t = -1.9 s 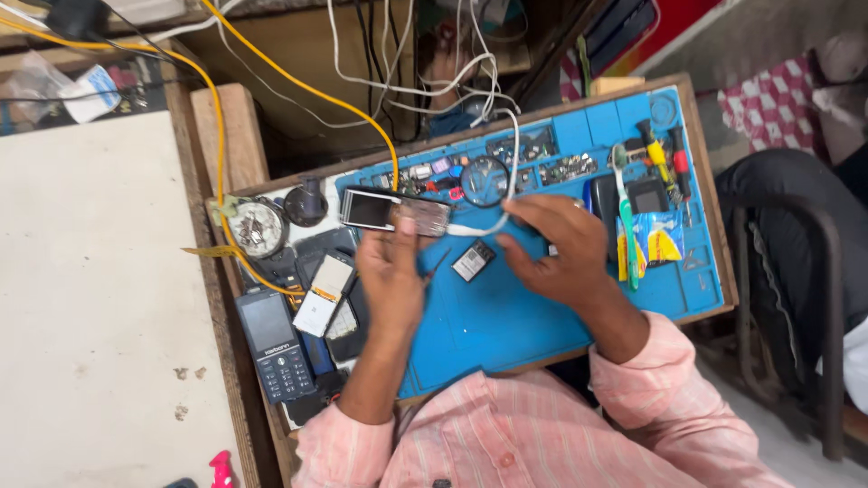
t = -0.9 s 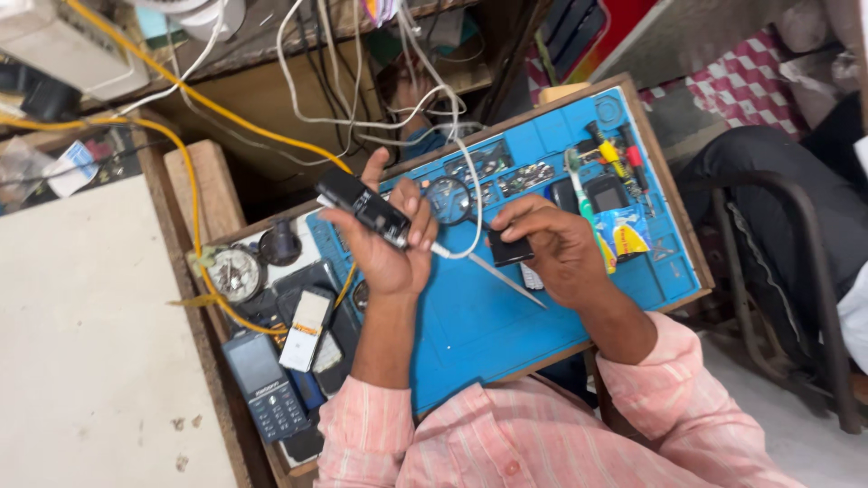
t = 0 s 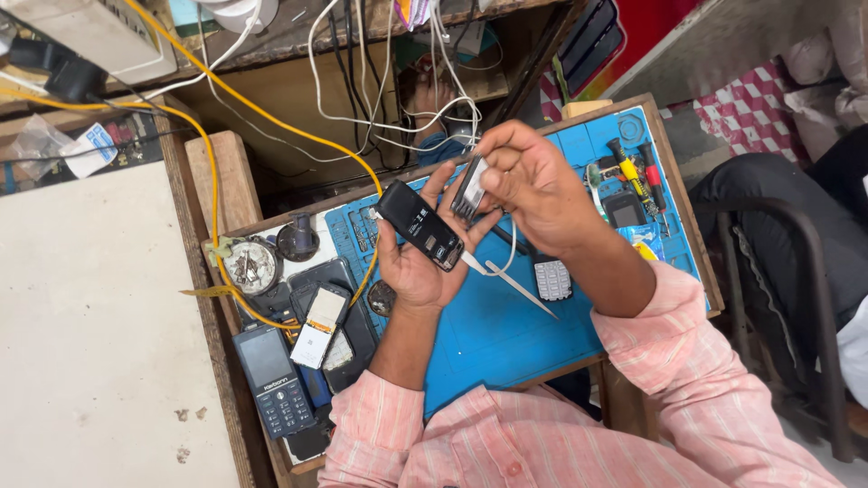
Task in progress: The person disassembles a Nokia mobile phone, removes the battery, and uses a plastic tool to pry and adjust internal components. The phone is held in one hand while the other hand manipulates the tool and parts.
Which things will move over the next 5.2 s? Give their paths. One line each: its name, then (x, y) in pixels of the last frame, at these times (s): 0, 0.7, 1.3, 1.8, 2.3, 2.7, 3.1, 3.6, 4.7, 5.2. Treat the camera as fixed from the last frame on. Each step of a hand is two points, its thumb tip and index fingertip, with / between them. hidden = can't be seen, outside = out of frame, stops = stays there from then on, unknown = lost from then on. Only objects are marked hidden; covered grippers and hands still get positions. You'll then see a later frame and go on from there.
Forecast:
opened Nokia phone: (420, 226) (417, 227) (414, 225) (409, 224) (454, 199) (472, 194) (471, 202) (478, 210) stops
phone battery: (469, 190) (445, 225) hidden hidden hidden hidden hidden hidden hidden hidden
white charging cable: (475, 129) (474, 151) (476, 148) (475, 151) (485, 154) (494, 152) (490, 149) (499, 153) (484, 147) (479, 140)
left hand: (371, 220)/(449, 163) (373, 226)/(447, 163) (367, 219)/(433, 179) (366, 213)/(440, 162) (467, 222)/(454, 159) (481, 216)/(467, 189) (477, 217)/(470, 206) (482, 225)/(482, 214) (490, 227)/(487, 219) (489, 228)/(484, 222)
right hand: (484, 171)/(478, 148) (470, 229)/(442, 210) (440, 229)/(414, 212) (441, 252)/(408, 213) (477, 230)/(475, 203) (498, 218)/(494, 200) (494, 227)/(492, 211) (501, 223)/(497, 207) (483, 202)/(472, 172) (494, 185)/(480, 164)

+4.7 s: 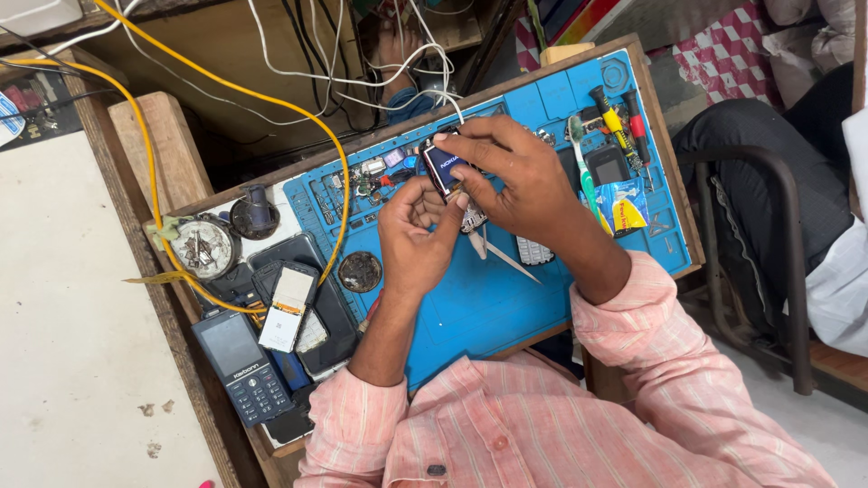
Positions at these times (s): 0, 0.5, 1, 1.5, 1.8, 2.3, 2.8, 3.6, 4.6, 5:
opened Nokia phone: (454, 183) (456, 183) (456, 183) (456, 177) (460, 180) (469, 186) stops
white charging cable: (456, 108) (449, 99) (454, 104) (461, 119) (464, 119) (440, 67) (434, 67) (434, 79) (431, 98) (433, 100)
left hand: (465, 197)/(461, 188) (463, 198)/(458, 191) (462, 196)/(457, 189) (462, 199)/(418, 158) (467, 197)/(423, 158) (472, 204)/(448, 187) (473, 205)/(448, 188) (472, 205)/(442, 182) (473, 207)/(453, 172) (474, 208)/(456, 173)
right hand: (456, 171)/(443, 138) (468, 152)/(452, 129) (479, 151)/(461, 137) (480, 189)/(477, 165) (484, 169)/(475, 152) (457, 158)/(441, 133) (440, 159)/(429, 143) (448, 155)/(444, 133) (456, 143)/(443, 134) (461, 144)/(451, 136)

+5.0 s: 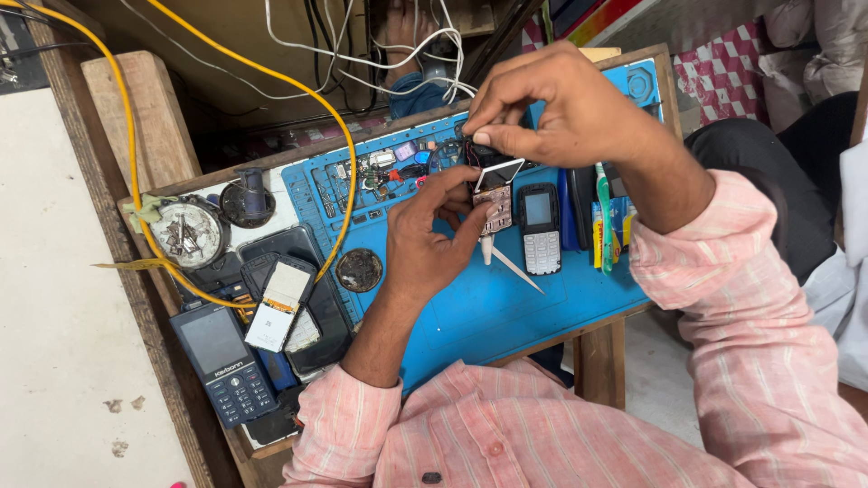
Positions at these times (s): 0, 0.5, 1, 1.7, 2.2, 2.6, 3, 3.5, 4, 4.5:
opened Nokia phone: (495, 182) (493, 181) (494, 179) (497, 182) (495, 181) (484, 178) (469, 174) (465, 174) (462, 174) (476, 179)
white charging cable: (458, 85) (454, 82) (460, 85) (458, 84) (461, 84) (473, 96) (485, 108) (494, 114) (502, 113) (505, 108)
left hand: (490, 208)/(476, 169) (491, 204)/(479, 170) (490, 207)/(474, 170) (493, 208)/(479, 172) (491, 208)/(474, 173) (487, 205)/(445, 159) (476, 198)/(437, 142) (475, 197)/(447, 152) (480, 195)/(471, 183) (487, 201)/(476, 197)
right hand: (486, 139)/(476, 128) (472, 134)/(469, 127) (481, 130)/(468, 123) (481, 139)/(472, 132) (493, 116)/(475, 117) (486, 141)/(482, 121) (494, 181)/(483, 142) (483, 197)/(476, 178) (484, 200)/(482, 175) (499, 203)/(496, 147)

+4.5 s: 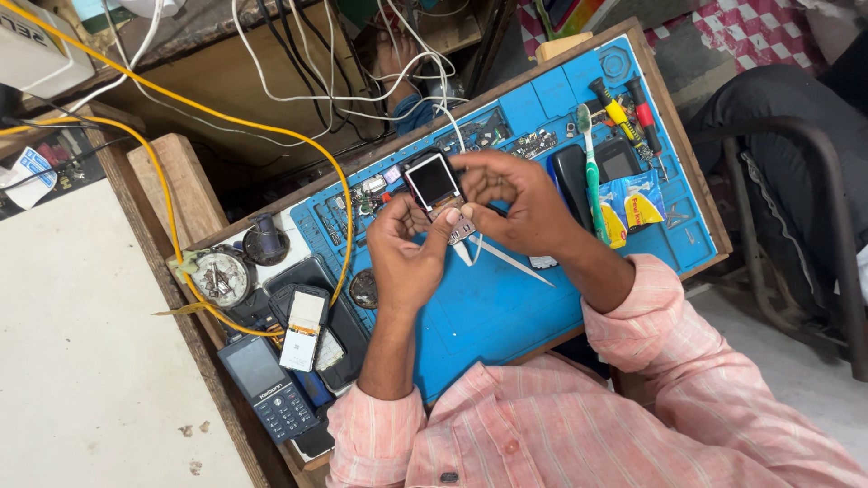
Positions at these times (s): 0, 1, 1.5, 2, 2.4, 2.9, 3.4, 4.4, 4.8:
white charging cable: (453, 125) (452, 129) (451, 130) (449, 130) (448, 132) (442, 124) (439, 129) stops
left hand: (455, 210)/(445, 208) (460, 216)/(451, 212) (460, 215)/(451, 213) (457, 216)/(448, 212) (458, 215)/(449, 213) (463, 218)/(448, 221) (451, 218)/(443, 214) (458, 217)/(449, 211) (460, 225)/(415, 185)
right hand: (464, 210)/(449, 161) (470, 208)/(446, 162) (468, 205)/(443, 158) (463, 200)/(442, 157) (463, 200)/(440, 157) (430, 218)/(423, 142) (429, 210)/(415, 156) (463, 215)/(457, 181) (492, 186)/(466, 206)

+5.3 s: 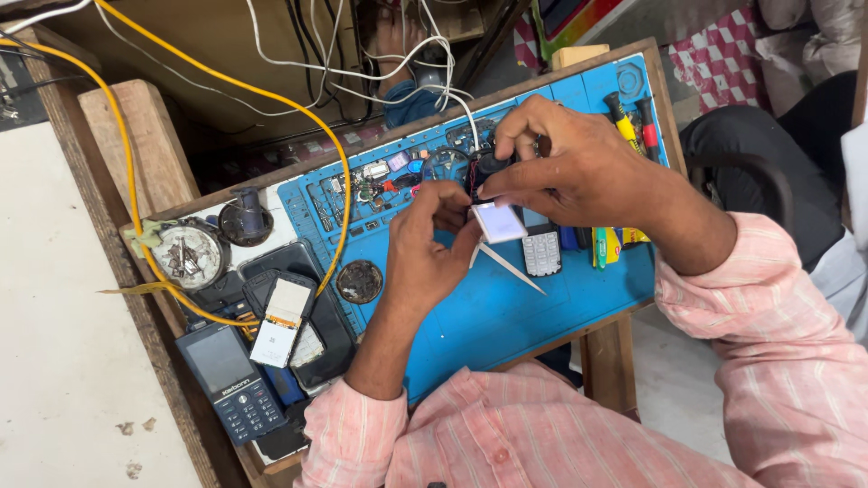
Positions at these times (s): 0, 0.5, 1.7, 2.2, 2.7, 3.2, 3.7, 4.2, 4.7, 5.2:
opened Nokia phone: (494, 199) (487, 206) (480, 206) (479, 209) (481, 211) (480, 214) (479, 209) (473, 186) stops
metal tweezers: (511, 268) (511, 268) (511, 268) (511, 268) (511, 268) (511, 268) (511, 268) (510, 266) (499, 301) (599, 206)
white charging cable: (469, 117) (467, 111) (464, 105) (461, 103) (459, 102) (456, 100) (445, 83) (473, 111) (478, 120) (476, 119)
left hand: (486, 220)/(463, 198) (480, 219)/(442, 184) (479, 216)/(436, 170) (480, 217)/(435, 165) (485, 219)/(438, 161) stops
right hand: (502, 207)/(489, 193) (492, 204)/(465, 207) (475, 195)/(465, 185) (465, 197)/(461, 189) (468, 205)/(456, 185) (466, 198)/(466, 195) (461, 194)/(438, 157) (520, 298)/(524, 272) (522, 313)/(530, 306) (569, 217)/(562, 202)

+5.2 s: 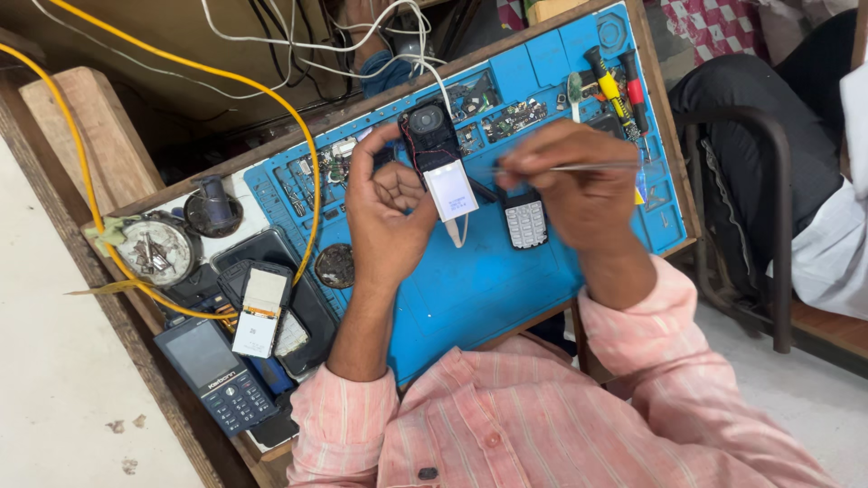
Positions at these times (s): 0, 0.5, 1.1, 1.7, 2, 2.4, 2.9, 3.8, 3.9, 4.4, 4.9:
metal tweezers: (570, 167) (487, 151) (502, 152) (511, 153) (508, 159) (530, 125) (581, 30) (525, 131) (504, 131) (508, 121) (486, 135)
white charging cable: (439, 84) (429, 76) (436, 80) (445, 83) (445, 79) (442, 80) (458, 45) (455, 75) (452, 75) (448, 71) (443, 71)
left hand: (442, 190)/(399, 128) (437, 185)/(424, 143) (438, 182)/(427, 143) (441, 180)/(429, 142) (440, 185)/(427, 147) (432, 183)/(426, 151) (446, 179)/(440, 143) (444, 183)/(438, 153) (443, 180)/(436, 151) (445, 178)/(437, 145) (442, 180)/(432, 145)
right hand: (538, 180)/(529, 166) (443, 164)/(461, 150) (447, 163)/(464, 150) (452, 166)/(467, 155) (453, 166)/(465, 159) (501, 130)/(498, 117) (508, 78)/(522, 39) (460, 152)/(467, 131) (456, 151)/(463, 129) (444, 150)/(452, 132) (434, 153)/(439, 136)

